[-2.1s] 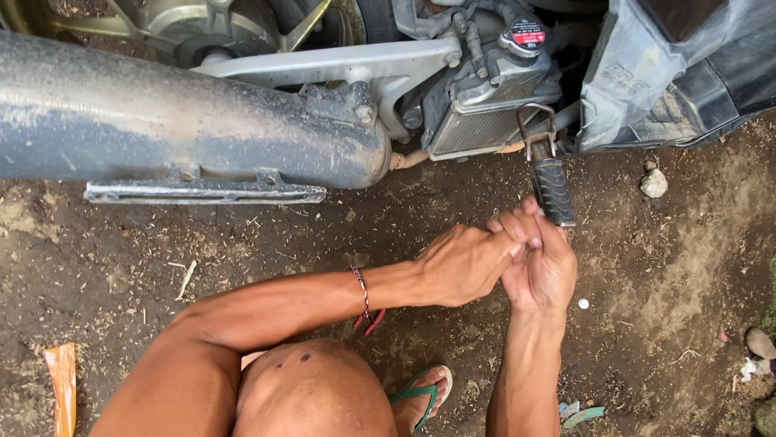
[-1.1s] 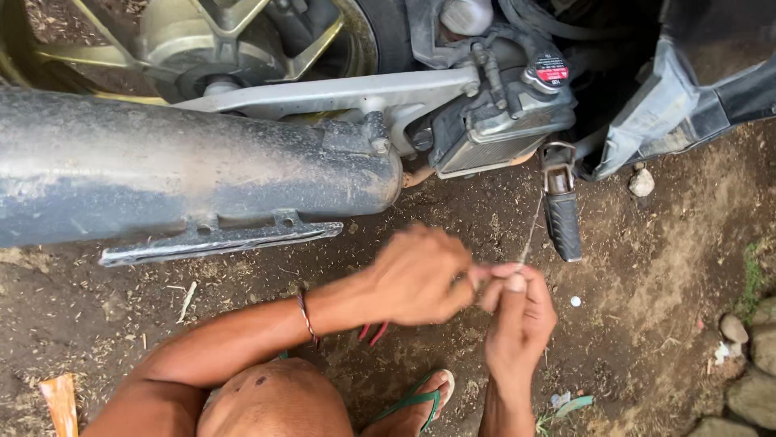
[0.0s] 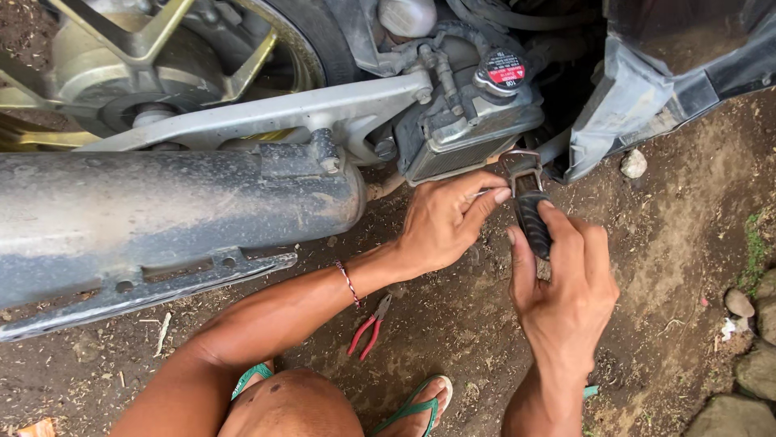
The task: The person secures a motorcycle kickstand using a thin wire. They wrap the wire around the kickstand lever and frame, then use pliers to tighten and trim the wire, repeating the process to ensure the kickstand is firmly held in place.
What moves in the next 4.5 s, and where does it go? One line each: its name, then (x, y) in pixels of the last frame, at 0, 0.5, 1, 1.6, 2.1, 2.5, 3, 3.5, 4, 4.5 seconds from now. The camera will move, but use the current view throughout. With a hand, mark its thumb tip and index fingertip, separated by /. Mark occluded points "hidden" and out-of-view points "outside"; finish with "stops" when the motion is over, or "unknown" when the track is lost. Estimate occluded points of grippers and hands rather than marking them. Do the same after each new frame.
black ribbed rubber foot lever: (532, 214) (539, 180) (524, 179) (520, 193) (520, 200) (521, 204) (519, 208) (523, 209) (521, 214) (514, 214)
thin metal wire: (490, 191) (487, 195) (500, 170) (444, 243) (401, 299) (425, 310) (401, 309) (420, 288) (503, 226) hidden
left hand: (500, 198)/(500, 190) (499, 200)/(499, 187) (489, 183)/(491, 177) (491, 214)/(497, 212) (486, 186)/(484, 180) (499, 191)/(507, 197) (483, 209)/(489, 199) (492, 184)/(490, 182) (495, 231)/(501, 231) (456, 217)/(474, 202)
right hand: (515, 233)/(547, 212) (529, 170)/(544, 164) (527, 172)/(530, 163) (539, 220)/(543, 191) (540, 236)/(544, 209) (542, 240)/(545, 214) (539, 247)/(544, 219) (546, 257)/(548, 228) (543, 262)/(549, 230) (533, 261)/(542, 232)

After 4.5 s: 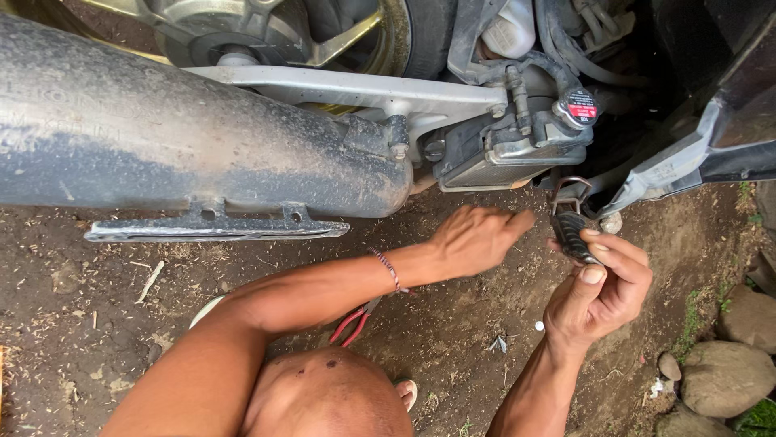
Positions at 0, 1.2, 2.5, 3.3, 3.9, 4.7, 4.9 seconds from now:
black ribbed rubber foot lever: (572, 232) (579, 235) (623, 257) (633, 269) (624, 267) (594, 260) (611, 267)
thin metal wire: hidden hidden (582, 254) (575, 315) (582, 239) (571, 233) (589, 235)
left hand: (497, 227)/(516, 217) (524, 253)/(527, 243) (582, 283)/(605, 251) (628, 291)/(664, 274) (629, 330)/(653, 305) (557, 230)/(541, 244) (580, 239)/(566, 246)
right hand: (595, 273)/(599, 252) (566, 246)/(593, 226) (589, 247)/(578, 258) (616, 261)/(607, 260) (551, 259)/(540, 245) (546, 266)/(551, 253) (613, 286)/(646, 281)

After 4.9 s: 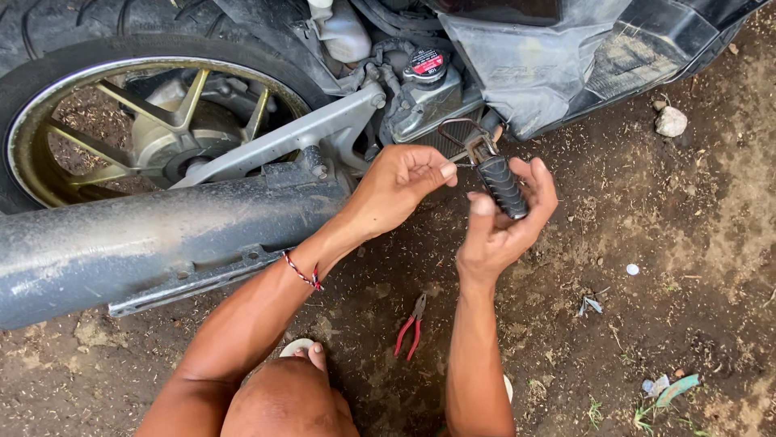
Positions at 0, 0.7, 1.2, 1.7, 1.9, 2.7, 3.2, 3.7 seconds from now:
black ribbed rubber foot lever: (498, 181) (498, 183) (498, 183) (517, 197) (514, 194) (490, 187) stops
thin metal wire: (461, 164) (460, 156) (471, 169) (513, 175) (509, 161) (469, 153) (467, 168) (464, 171)
left hand: (450, 172)/(453, 182) (451, 156)/(458, 165) (469, 181)/(472, 170) (504, 220)/(515, 174) (497, 218)/(507, 175) (432, 196)/(436, 175) (454, 172)/(463, 176) (445, 185)/(454, 192)
right hand: (486, 198)/(528, 178) (485, 191)/(513, 167) (476, 174)/(468, 174) (521, 169)/(511, 179) (527, 159)/(521, 174) (488, 152)/(478, 169) (422, 202)/(434, 205) (496, 218)/(481, 208)

